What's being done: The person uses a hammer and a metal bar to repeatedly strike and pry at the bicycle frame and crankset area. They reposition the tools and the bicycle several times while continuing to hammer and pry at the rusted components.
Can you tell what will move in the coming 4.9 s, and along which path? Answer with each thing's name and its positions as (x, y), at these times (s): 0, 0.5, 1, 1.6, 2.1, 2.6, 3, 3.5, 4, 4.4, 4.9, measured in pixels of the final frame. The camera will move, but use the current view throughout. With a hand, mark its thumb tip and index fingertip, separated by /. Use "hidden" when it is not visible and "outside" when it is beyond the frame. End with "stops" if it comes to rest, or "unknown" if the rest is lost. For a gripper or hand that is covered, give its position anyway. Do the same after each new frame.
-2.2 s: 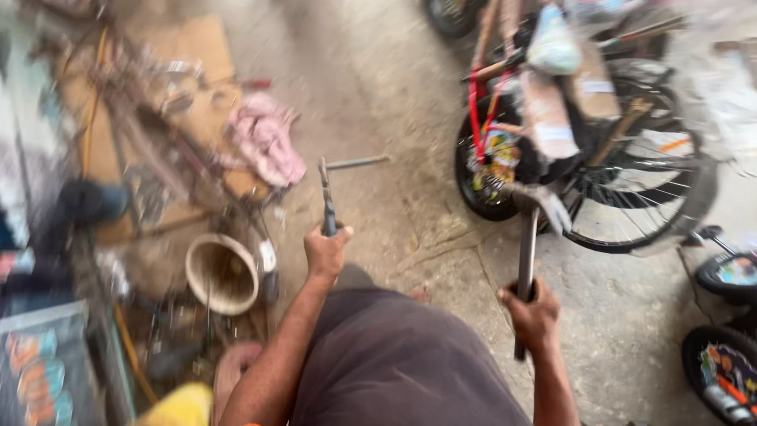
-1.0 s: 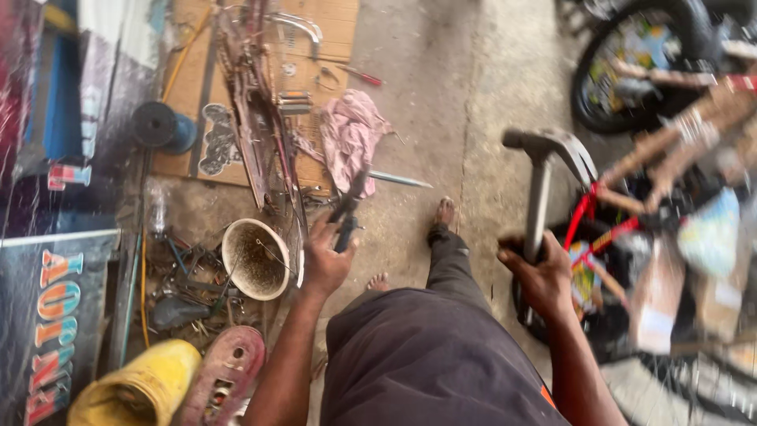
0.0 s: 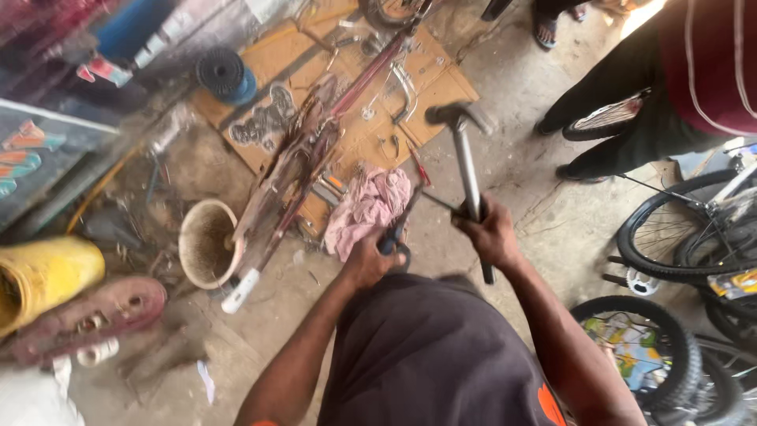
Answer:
claw hammer: (467, 166) (475, 127) (464, 117) (466, 150) (522, 213) (504, 186) (373, 55) (343, 39) (338, 39) (337, 39) (345, 42)
blue-handled pliers: (400, 225) (348, 164) (347, 174) (364, 178) (411, 205) (453, 229) (358, 146) (317, 115) (317, 106) (291, 105) (302, 91)
flat-tipped metal bar: (439, 201) hidden hidden hidden hidden hidden (361, 114) (322, 87) (321, 75) (306, 84) (321, 89)
rusty maroon bicycle: (331, 118) (331, 118) (331, 118) (331, 118) (331, 118) (331, 118) (331, 118) (317, 119) (309, 110) (304, 107) (306, 104)
left hand: (403, 257)/(397, 233) (347, 188)/(314, 163) (344, 187)/(313, 174) (371, 185)/(335, 183) (452, 266)/(418, 272) (442, 239)/(414, 238) (357, 165)/(327, 157) (311, 148)/(290, 134) (316, 153)/(291, 130) (280, 136)/(262, 106) (258, 105)/(276, 69)
right hand: (453, 219)/(463, 210) (480, 173)/(482, 165) (484, 150)/(494, 140) (463, 176)/(463, 175) (549, 228)/(538, 213) (526, 200)/(522, 195) (383, 103)/(376, 85) (349, 84)/(354, 73) (343, 81)/(347, 69) (342, 79)/(342, 68) (350, 79)/(350, 66)

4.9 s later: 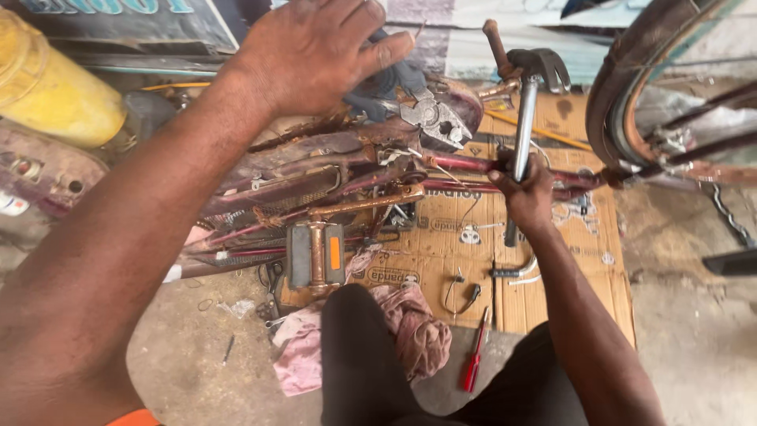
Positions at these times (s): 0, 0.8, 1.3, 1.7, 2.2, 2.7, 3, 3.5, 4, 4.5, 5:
claw hammer: (525, 128) (563, 212) (565, 214) (508, 201) (530, 199) (616, 377) (582, 236) (570, 196) (669, 114) (502, 147) (545, 103)
blue-handled pliers: (416, 109) (420, 112) (421, 97) (421, 92) (419, 96) (414, 121) (418, 116) (416, 111) (271, 79) (275, 168) (301, 195)
flat-tipped metal bar: (445, 129) (450, 137) (449, 119) (455, 116) (451, 117) (450, 142) (452, 131) (460, 123) (361, 21) (317, 102) (349, 141)
rusty maroon bicycle: (414, 163) (424, 164) (425, 157) (424, 155) (416, 161) (418, 178) (420, 170) stops
left hand: (341, 73)/(407, 44) (361, 54)/(417, 47) (353, 44)/(411, 34) (349, 55)/(412, 28) (345, 68)/(408, 37) (322, 111)/(388, 58) (334, 124)/(391, 51) (336, 114)/(382, 46) (275, 126)/(225, 61) (318, 188)/(277, 162) (334, 201)/(285, 172)
right hand: (492, 174)/(505, 161) (538, 283)/(553, 256) (540, 277)/(568, 241) (515, 268)/(526, 228) (523, 258)/(537, 222) (702, 377)/(695, 375) (544, 280)/(581, 245) (536, 245)/(578, 199) (653, 108)/(649, 83) (498, 169)/(504, 124) (528, 137)/(534, 97)

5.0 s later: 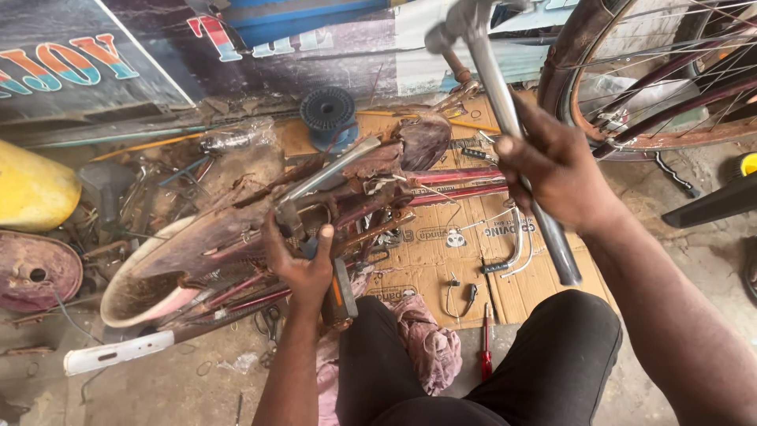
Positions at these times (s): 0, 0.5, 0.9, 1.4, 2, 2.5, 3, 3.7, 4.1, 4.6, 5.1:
claw hammer: (503, 106) (470, 161) (552, 177) (568, 203) (489, 225) (503, 104) (500, 92) (484, 115) (460, 142) (480, 255) (457, 335)
blue-handled pliers: (296, 231) (281, 224) (288, 257) (286, 268) (286, 268) (292, 260) (295, 254) (296, 240) (299, 239) (306, 241) (301, 246)
flat-tipped metal bar: (331, 170) (291, 154) (303, 202) (294, 229) (294, 223) (313, 217) (320, 202) (322, 181) (328, 181) (338, 182) (328, 188)
left hand: (327, 229)/(276, 211) (316, 219)/(270, 208) (323, 241)/(269, 236) (321, 251)/(309, 254) (318, 241)/(278, 221) (325, 238)/(273, 224) (329, 236)/(282, 222) (328, 224)/(270, 213) (329, 225)/(272, 214) (332, 231)/(280, 215) (330, 234)/(277, 220)
right hand: (496, 138)/(491, 102) (463, 193)/(465, 156) (513, 230)/(550, 182) (545, 243)/(520, 248) (476, 277)/(502, 231) (537, 133)/(524, 96) (520, 135)/(516, 91) (517, 154)/(504, 98) (500, 193)/(488, 174) (467, 291)/(470, 273) (442, 327)/(441, 330)

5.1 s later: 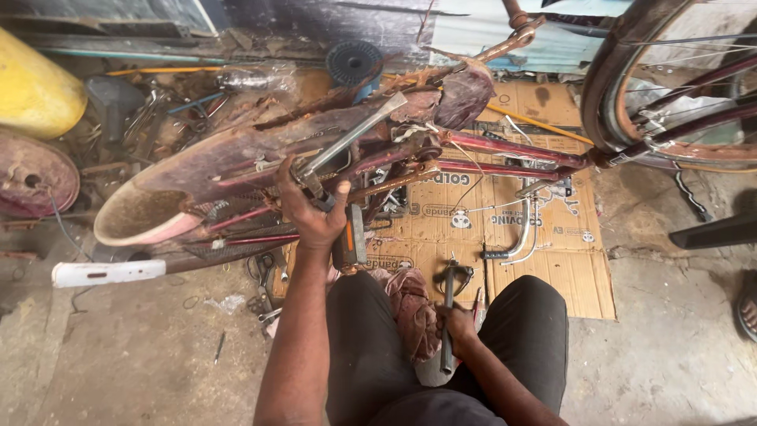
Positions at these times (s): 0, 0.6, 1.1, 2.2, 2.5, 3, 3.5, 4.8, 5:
claw hammer: (448, 310) (433, 311) (428, 312) (411, 320) stops
blue-handled pliers: (315, 189) (316, 182) (317, 185) (316, 191) (325, 192) (305, 197) (279, 192) (261, 190) (260, 190)
flat-tipped metal bar: (352, 135) (356, 130) (362, 131) (364, 143) (378, 144) (346, 144) (305, 140) (261, 131) (263, 132)
left hand: (346, 182)/(295, 158) (345, 182)/(295, 158) (348, 181)/(297, 155) (345, 188)/(298, 158) (351, 188)/(301, 157) (336, 189)/(289, 159) (322, 186)/(293, 167) (305, 183)/(270, 161) (305, 184)/(269, 163)
right hand: (435, 301)/(434, 303) (418, 308)/(422, 319) (413, 316)/(416, 323) (401, 325)/(402, 310) (400, 327)/(395, 321) stops

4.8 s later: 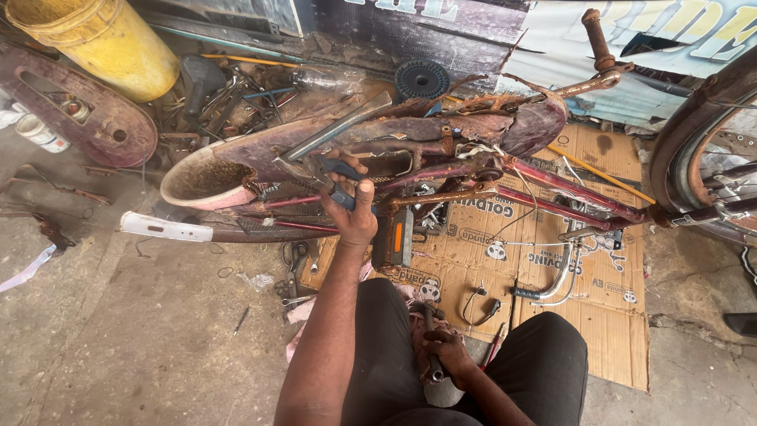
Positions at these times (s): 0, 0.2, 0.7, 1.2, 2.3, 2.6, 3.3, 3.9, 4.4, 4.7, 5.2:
claw hammer: (431, 338) (430, 338) (433, 338) (433, 340) (479, 324) (516, 324) (533, 310) (547, 294) (645, 139) (581, 149) (594, 125)
blue-handled pliers: (325, 180) (325, 180) (330, 181) (332, 177) (348, 180) (342, 180) (361, 179) (357, 176) (354, 172) (354, 176) (360, 156)
flat-tipped metal bar: (338, 127) (340, 128) (352, 127) (356, 126) (392, 134) (381, 131) (406, 130) (401, 126) (397, 120) (390, 113) (406, 104)
left hand: (367, 182)/(339, 156) (367, 183)/(338, 157) (372, 181)/(345, 160) (376, 183)/(347, 159) (386, 186)/(358, 160) (382, 185)/(353, 154) (393, 183)/(349, 152) (391, 183)/(349, 153) (392, 178)/(351, 145) (386, 173)/(335, 139) (394, 172)/(353, 142)
right hand: (421, 340)/(417, 334) (421, 340)/(418, 334) (427, 347)/(428, 330) (426, 346)/(429, 331) (481, 378)/(485, 339) (502, 373)/(509, 375) (515, 330)/(519, 338) (523, 337)/(526, 332) (640, 223)/(672, 174) (603, 180)/(613, 128) (603, 175)/(616, 136)

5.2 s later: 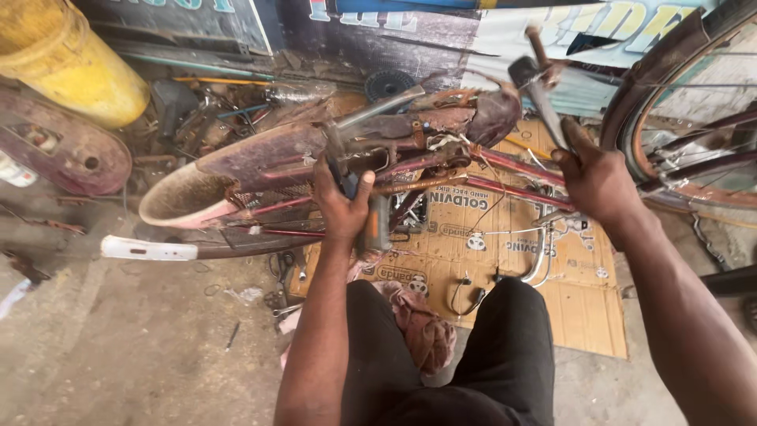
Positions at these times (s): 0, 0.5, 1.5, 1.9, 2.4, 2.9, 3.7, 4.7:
claw hammer: (548, 116) (552, 115) (541, 176) (616, 56) (598, 35) (651, 18) (571, 98) (496, 299)
blue-handled pliers: (339, 160) (309, 166) (305, 171) (325, 169) (337, 174) (335, 176) (322, 163) (316, 168)
flat-tipped metal bar: (378, 109) (325, 111) (314, 111) (355, 113) (372, 124) (363, 122) (343, 102) (351, 125)
left hand: (373, 173)/(332, 147) (347, 174)/(321, 157) (343, 172)/(326, 160) (363, 176)/(331, 157) (371, 170)/(330, 147) (369, 174)/(323, 155) (361, 162)/(314, 144) (359, 189)/(345, 179)
right hand: (560, 160)/(567, 125) (555, 161)/(574, 126) (539, 191)/(547, 168) (615, 138)/(640, 69) (606, 100)/(609, 31) (644, 55)/outside (607, 161)/(610, 127) (513, 194)/(515, 195)

